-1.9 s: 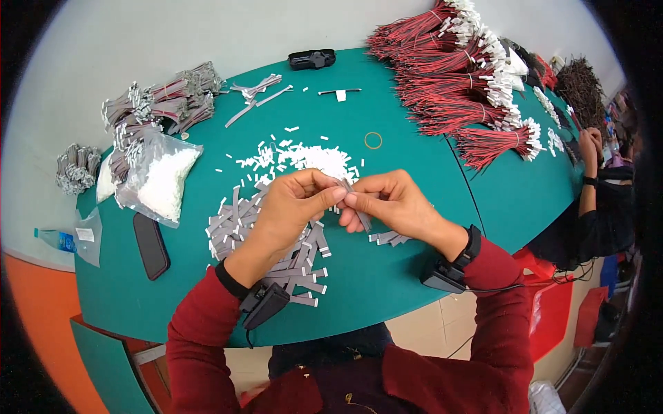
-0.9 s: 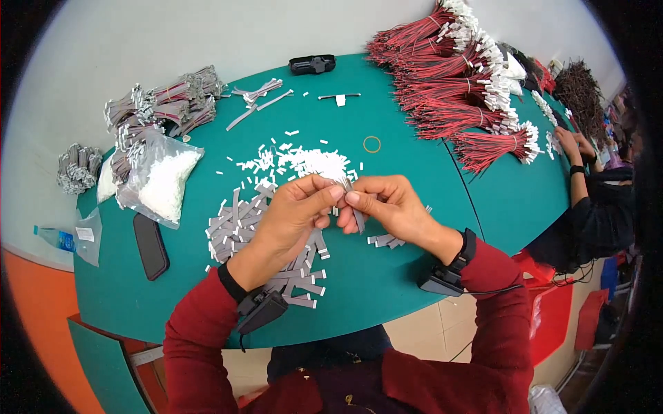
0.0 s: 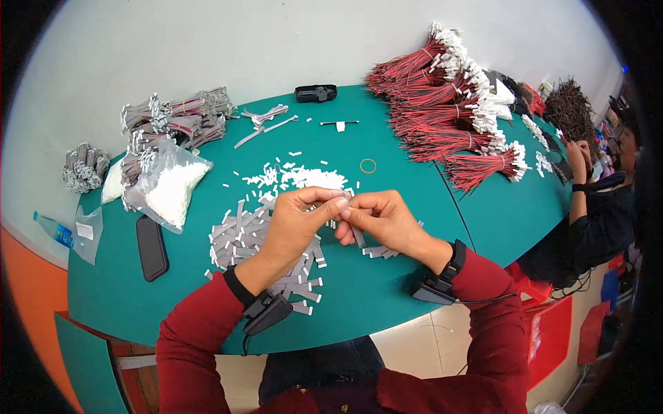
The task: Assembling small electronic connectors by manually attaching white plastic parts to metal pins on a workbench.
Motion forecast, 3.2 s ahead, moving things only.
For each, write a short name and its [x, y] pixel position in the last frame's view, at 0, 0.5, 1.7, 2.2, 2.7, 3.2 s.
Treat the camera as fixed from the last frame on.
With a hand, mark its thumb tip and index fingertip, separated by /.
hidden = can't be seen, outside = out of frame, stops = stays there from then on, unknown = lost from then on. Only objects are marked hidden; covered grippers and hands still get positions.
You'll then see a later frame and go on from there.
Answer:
gray ribbon cable: [353, 220] [352, 224] [351, 210] [351, 210] [354, 201] hidden
left hand: [341, 203]/[345, 199] [341, 201]/[346, 201] [338, 200]/[342, 204] [338, 202]/[340, 207] [329, 217]/[329, 210] [328, 227]/[327, 219]
right hand: [345, 211]/[341, 224] [344, 214]/[338, 222] [346, 207]/[344, 223] [345, 207]/[343, 224] [353, 195]/[351, 210] unknown

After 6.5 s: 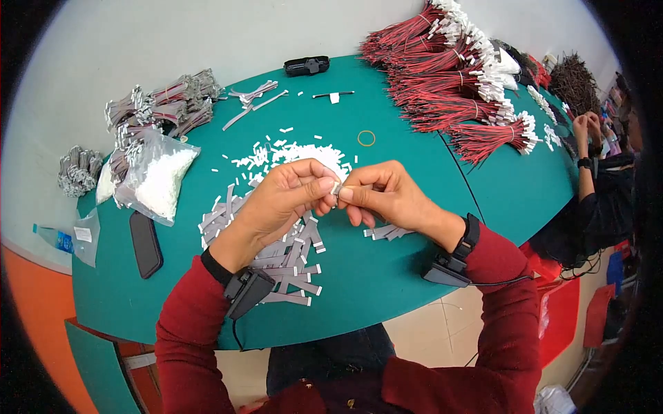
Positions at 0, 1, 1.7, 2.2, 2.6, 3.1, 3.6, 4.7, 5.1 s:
gray ribbon cable: [343, 193] [344, 193] [344, 189] [338, 195] [339, 198] [332, 169] [359, 177] [349, 197] [350, 204]
small white plastic connector: [336, 188] [338, 191] [337, 185] [335, 193] [326, 182] [314, 169] [360, 212] [362, 220] [364, 225]
left hand: [330, 181]/[333, 184] [335, 186]/[332, 184] [333, 179]/[335, 180] [334, 182]/[326, 203] [334, 184]/[328, 207] [317, 166]/[314, 186] [347, 203]/[341, 200] [339, 181]/[340, 179] [337, 184]/[339, 179]

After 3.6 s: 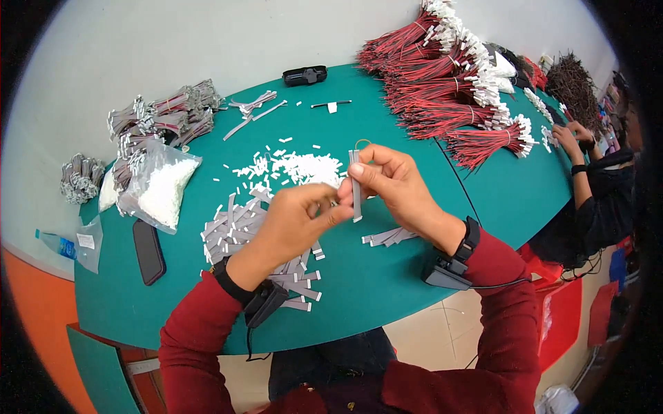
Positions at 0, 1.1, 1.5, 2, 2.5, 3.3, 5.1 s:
gray ribbon cable: [356, 186] [347, 206] [348, 212] [344, 195] [346, 189] [345, 194] [338, 195]
small white plastic connector: [357, 219] [360, 228] [361, 232] hidden hidden hidden hidden
left hand: [345, 211]/[340, 209] [337, 190]/[338, 188] [335, 193]/[337, 188] [332, 188]/[337, 189] [330, 201]/[328, 193] [336, 200]/[336, 199] [327, 187]/[336, 183]
right hand: [356, 167]/[352, 174] [343, 194]/[341, 197] [342, 200]/[340, 203] [341, 193]/[340, 207] [347, 182]/[345, 196] [347, 184]/[343, 197] [341, 197]/[343, 211]

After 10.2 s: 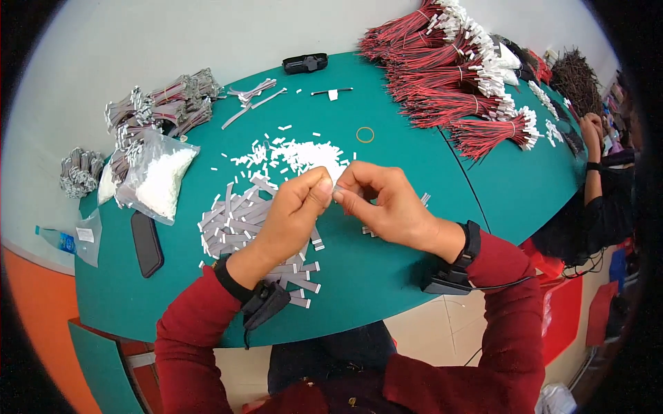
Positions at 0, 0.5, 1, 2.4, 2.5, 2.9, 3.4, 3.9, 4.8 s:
gray ribbon cable: [335, 191] [334, 190] [338, 193] [342, 193] [338, 191] [334, 185] [333, 187] [337, 190] [328, 173]
left hand: [330, 184]/[320, 205] [327, 179]/[315, 200] [335, 187]/[324, 207] [339, 189]/[323, 210] [338, 188]/[323, 208] [327, 177]/[318, 200] [329, 175]/[319, 201] [334, 182]/[325, 204] [312, 163]/[306, 187]
right hand: [339, 196]/[346, 201] [336, 194]/[341, 215] [339, 191]/[347, 211] [342, 194]/[350, 208] [341, 191]/[349, 207] [339, 191]/[345, 200] [343, 196]/[345, 186] [346, 196]/[346, 192] [348, 190]/[350, 185]

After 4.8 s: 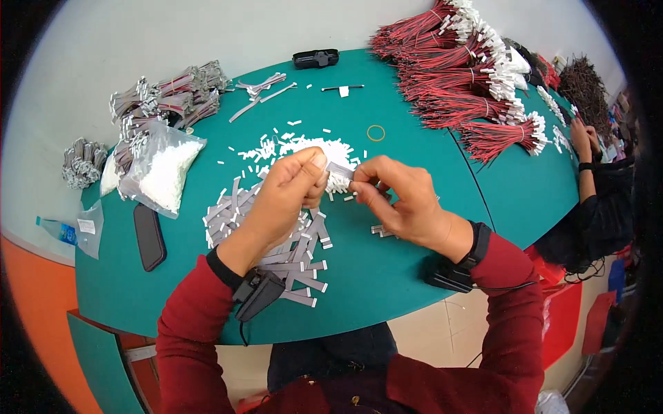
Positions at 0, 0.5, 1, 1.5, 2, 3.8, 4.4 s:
gray ribbon cable: [340, 171] [345, 176] [350, 178] [348, 180] [348, 176] [346, 189] [348, 190]
small white plastic connector: hidden hidden hidden hidden [343, 173] hidden [344, 186]
left hand: [324, 159]/[317, 184] [338, 169]/[335, 184] [341, 183]/[340, 175] [338, 184]/[341, 178] [338, 168]/[341, 169] unknown

